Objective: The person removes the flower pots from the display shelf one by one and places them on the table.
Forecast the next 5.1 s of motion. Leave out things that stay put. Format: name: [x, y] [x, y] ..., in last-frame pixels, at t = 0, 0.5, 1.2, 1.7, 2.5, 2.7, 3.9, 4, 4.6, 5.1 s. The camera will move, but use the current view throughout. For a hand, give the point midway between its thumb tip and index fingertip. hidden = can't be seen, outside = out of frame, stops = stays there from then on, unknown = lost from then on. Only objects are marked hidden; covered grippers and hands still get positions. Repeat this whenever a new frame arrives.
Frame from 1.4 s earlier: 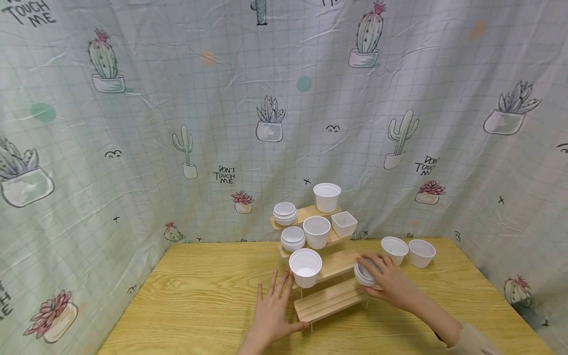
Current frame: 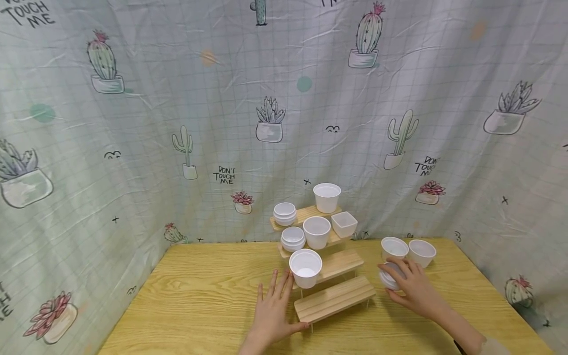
small white ribbed round pot: [391, 276] [400, 274] [420, 270] [432, 268] [446, 259] stops
right hand: [381, 278] [389, 275] [410, 271] [423, 270] [441, 262] stops

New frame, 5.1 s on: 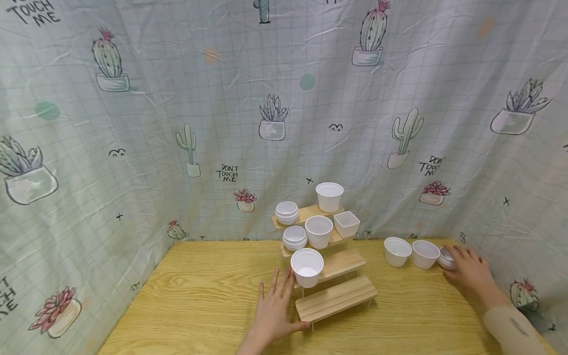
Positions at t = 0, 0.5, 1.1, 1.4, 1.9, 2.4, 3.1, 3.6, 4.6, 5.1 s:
right hand: [444, 260] [445, 265] [427, 265] [421, 267] [405, 270] [387, 272] [344, 274] [320, 273] [296, 274] [292, 279]

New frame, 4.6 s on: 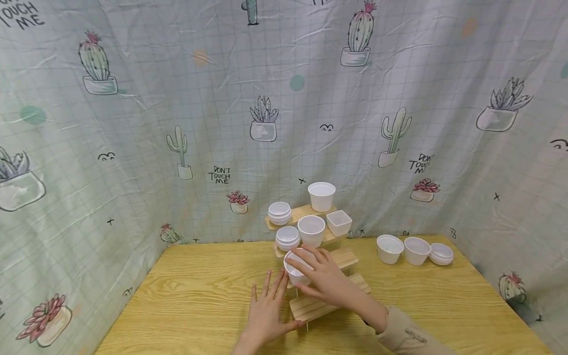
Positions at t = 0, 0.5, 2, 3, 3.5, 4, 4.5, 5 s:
white round tapered pot: [299, 267] [299, 267] [311, 268] [328, 277] [343, 282] [355, 283] [368, 282] [382, 277]
right hand: [289, 274] [285, 279] [297, 278] [312, 290] [328, 293] [340, 292] [355, 288] [369, 280]

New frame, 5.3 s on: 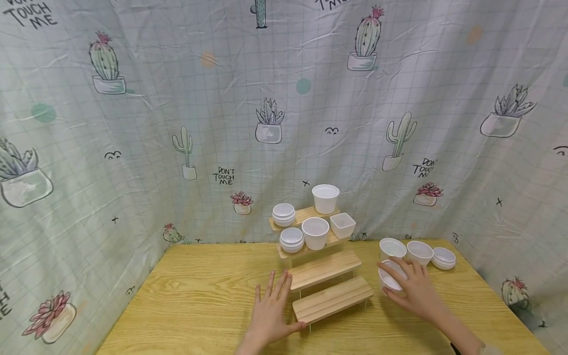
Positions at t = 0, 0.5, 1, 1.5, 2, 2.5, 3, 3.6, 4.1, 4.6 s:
white round tapered pot: [392, 276] [399, 271] [402, 270] [402, 272] stops
right hand: [378, 277] [384, 271] [387, 269] [388, 272] [388, 273] [388, 273] [388, 273] [388, 270] [381, 270] [372, 268]

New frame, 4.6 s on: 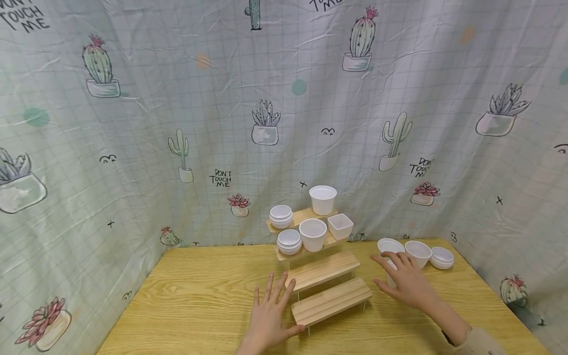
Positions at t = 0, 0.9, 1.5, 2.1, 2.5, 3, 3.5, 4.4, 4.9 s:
right hand: [370, 269] [354, 258] [342, 240] [336, 232] [333, 229] [330, 227] [329, 225] [332, 228] [334, 231]

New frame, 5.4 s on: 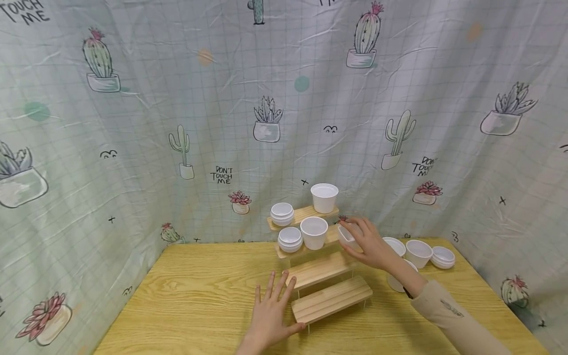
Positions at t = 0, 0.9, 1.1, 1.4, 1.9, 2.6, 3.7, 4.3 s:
white square pot: [350, 235] [361, 256] [364, 260] [371, 267] [382, 275] [397, 279] [427, 278] [433, 277]
right hand: [339, 234] [352, 256] [355, 261] [360, 268] [371, 276] [388, 280] [415, 279] [422, 276]

